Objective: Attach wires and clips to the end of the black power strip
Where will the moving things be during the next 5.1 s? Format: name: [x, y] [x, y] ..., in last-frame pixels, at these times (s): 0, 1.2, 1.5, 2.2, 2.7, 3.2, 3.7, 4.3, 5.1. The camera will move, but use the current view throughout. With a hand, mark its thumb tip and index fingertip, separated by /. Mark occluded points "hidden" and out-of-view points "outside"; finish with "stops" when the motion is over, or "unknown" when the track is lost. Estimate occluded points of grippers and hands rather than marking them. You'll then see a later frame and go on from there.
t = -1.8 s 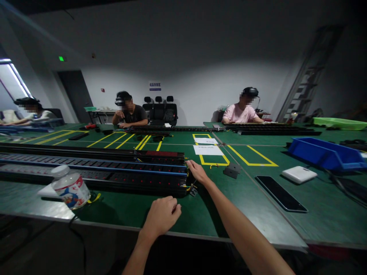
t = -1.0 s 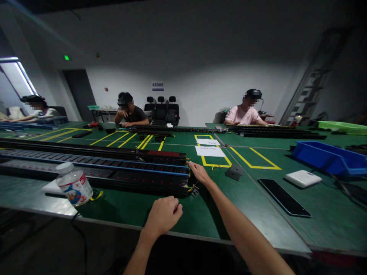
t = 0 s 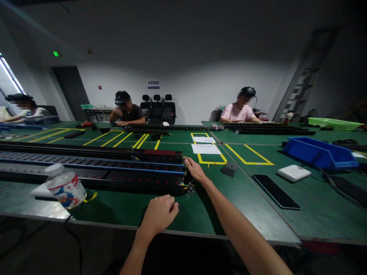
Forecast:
left hand: [175, 203]/[171, 211] [182, 165]/[188, 168] [175, 153]/[177, 155] [179, 157]/[180, 157] [180, 158]/[179, 159] stops

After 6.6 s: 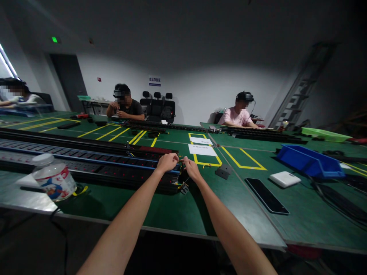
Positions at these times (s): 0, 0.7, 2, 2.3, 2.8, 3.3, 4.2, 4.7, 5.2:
black plastic end cap: [225, 169] [225, 169] hidden hidden [224, 169] [202, 157] [191, 161] [191, 163] [187, 168]
right hand: [185, 156]/[180, 161] [183, 157]/[178, 161] [214, 164]/[220, 163] [215, 164]/[219, 161] [218, 162]/[219, 160] [206, 153]/[205, 153] [192, 163]/[190, 156] [191, 165]/[190, 161] [191, 167]/[185, 166]

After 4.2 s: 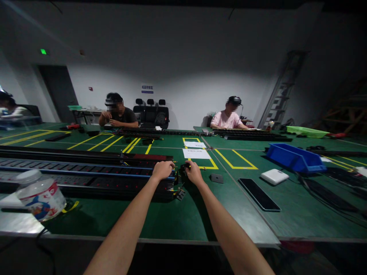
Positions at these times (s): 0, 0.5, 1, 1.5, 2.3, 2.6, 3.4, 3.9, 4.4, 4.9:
black plastic end cap: [186, 167] [186, 168] [182, 174] [181, 174] [180, 174] stops
right hand: [188, 168]/[185, 162] [187, 170]/[186, 166] [186, 172]/[180, 171] [185, 171]/[180, 171] [184, 174]/[179, 172] [183, 176]/[177, 171] [182, 173]/[174, 172] stops

